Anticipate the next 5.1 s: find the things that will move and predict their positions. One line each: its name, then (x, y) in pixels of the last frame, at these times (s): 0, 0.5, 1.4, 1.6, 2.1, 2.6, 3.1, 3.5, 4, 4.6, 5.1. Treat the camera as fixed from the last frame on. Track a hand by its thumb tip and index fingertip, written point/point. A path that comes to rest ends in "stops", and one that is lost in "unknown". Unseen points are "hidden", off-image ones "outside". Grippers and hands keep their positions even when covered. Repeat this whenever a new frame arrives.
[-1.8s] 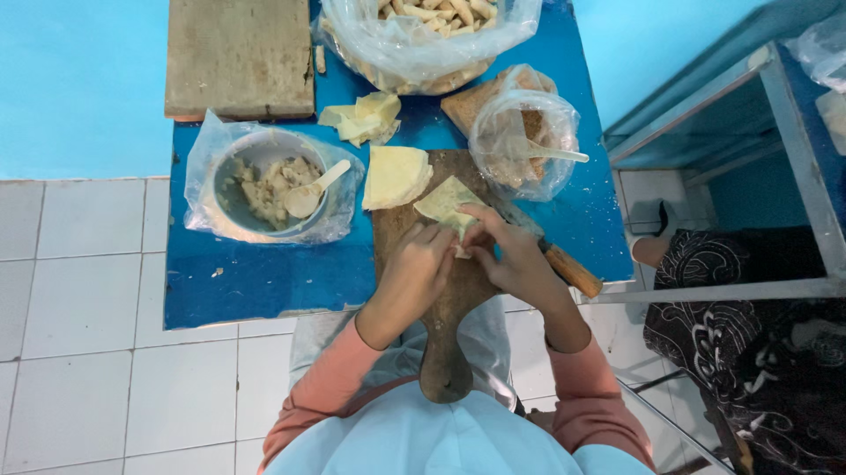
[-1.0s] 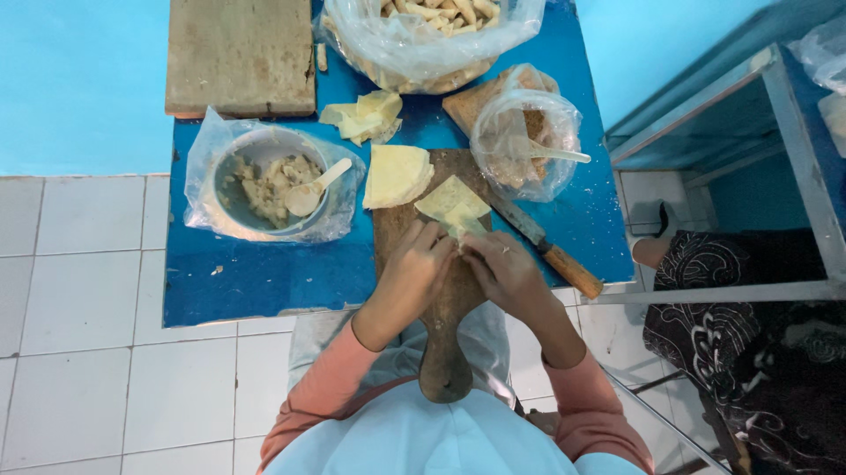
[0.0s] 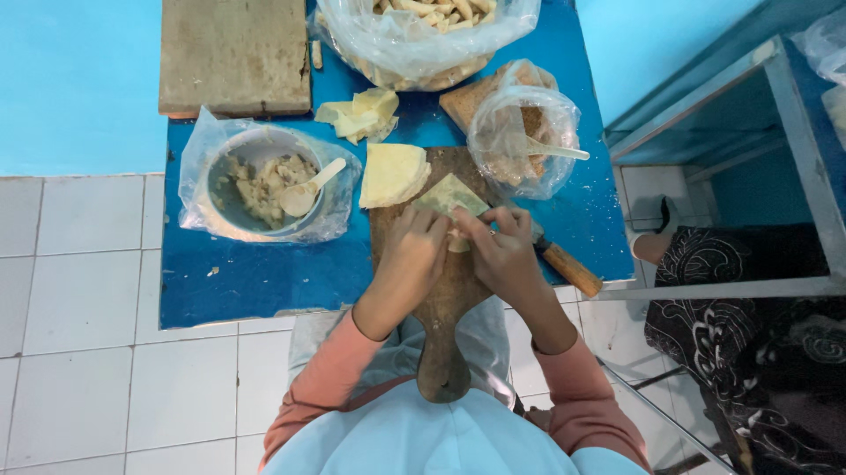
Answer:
small rolled pastry wrapper: (453, 226) (454, 209) (478, 30) outside hidden hidden hidden hidden hidden hidden hidden
pale yellow wedge-shaped pastry wrapper: (459, 244) (459, 244) (425, 265) (424, 265) (420, 260) (445, 226) (455, 224) (456, 225) (456, 225) (454, 235) (448, 243)
translucent plastic spoon: (547, 150) (547, 150) (547, 150) (547, 150) (547, 150) (547, 150) (547, 150) (543, 150) (546, 148) (573, 151) (478, 231)
left hand: (444, 241)/(448, 227) (445, 228)/(443, 204) (412, 249)/(411, 231) (405, 248)/(407, 230) (387, 243)/(391, 227) (432, 226)/(420, 188) (436, 220)/(431, 171) (440, 222)/(432, 176) (435, 222)/(435, 179) (430, 238)/(440, 196) (422, 241)/(426, 214)
right hand: (470, 236)/(457, 211) (471, 219)/(489, 190) (530, 144)/(514, 101) (542, 75)/(558, 16) (441, 293)/(422, 264) (472, 225)/(472, 186) (558, 160)/(579, 126) (556, 159)/(569, 122) (552, 147)/(562, 114) (619, 153)/(638, 128) (522, 226)/(530, 202)

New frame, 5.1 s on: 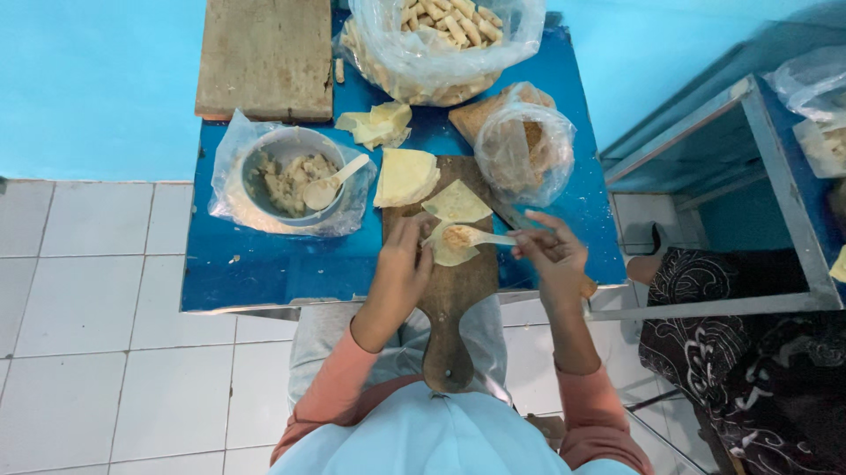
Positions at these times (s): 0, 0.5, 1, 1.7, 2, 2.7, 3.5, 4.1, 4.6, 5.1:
translucent plastic spoon: (481, 237) (479, 243) (481, 243) (580, 161) (521, 146) stops
left hand: (428, 245)/(433, 219) (432, 262)/(450, 242) (429, 261)/(446, 243) (431, 253)/(434, 224) (430, 254)/(434, 227) (429, 255)/(434, 230) (435, 259)/(433, 220) (433, 259)/(432, 224) (435, 257)/(437, 233) (442, 263)/(445, 251)
right hand: (521, 237)/(529, 214) (515, 244)/(524, 221) (518, 243)/(526, 221) (622, 174)/(632, 152) (475, 259)/(525, 187) (447, 255)/(479, 187) (475, 257)/(494, 213) (451, 266)/(481, 216) (466, 265)/(490, 224) (460, 264)/(478, 238)

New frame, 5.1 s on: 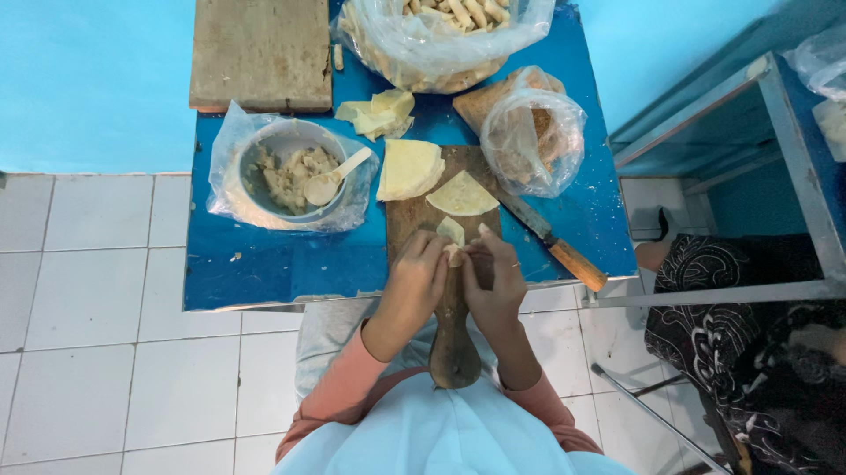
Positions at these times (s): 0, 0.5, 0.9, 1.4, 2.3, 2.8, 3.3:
pale yellow wedge-shaped pastry wrapper: (451, 240) (450, 238) (450, 238) (449, 236) (449, 235) (447, 230) (443, 216)
left hand: (446, 255)/(449, 243) (447, 259)/(448, 249) (448, 264)/(450, 251) (442, 246)/(447, 239) (439, 246)/(442, 238) (436, 238)/(438, 229) (428, 216)/(426, 190)
right hand: (464, 256)/(483, 229) (467, 265)/(469, 244) (464, 257)/(467, 227) (463, 247)/(459, 208) (462, 239)/(452, 209) (463, 239)/(450, 215) (463, 230)/(446, 198)

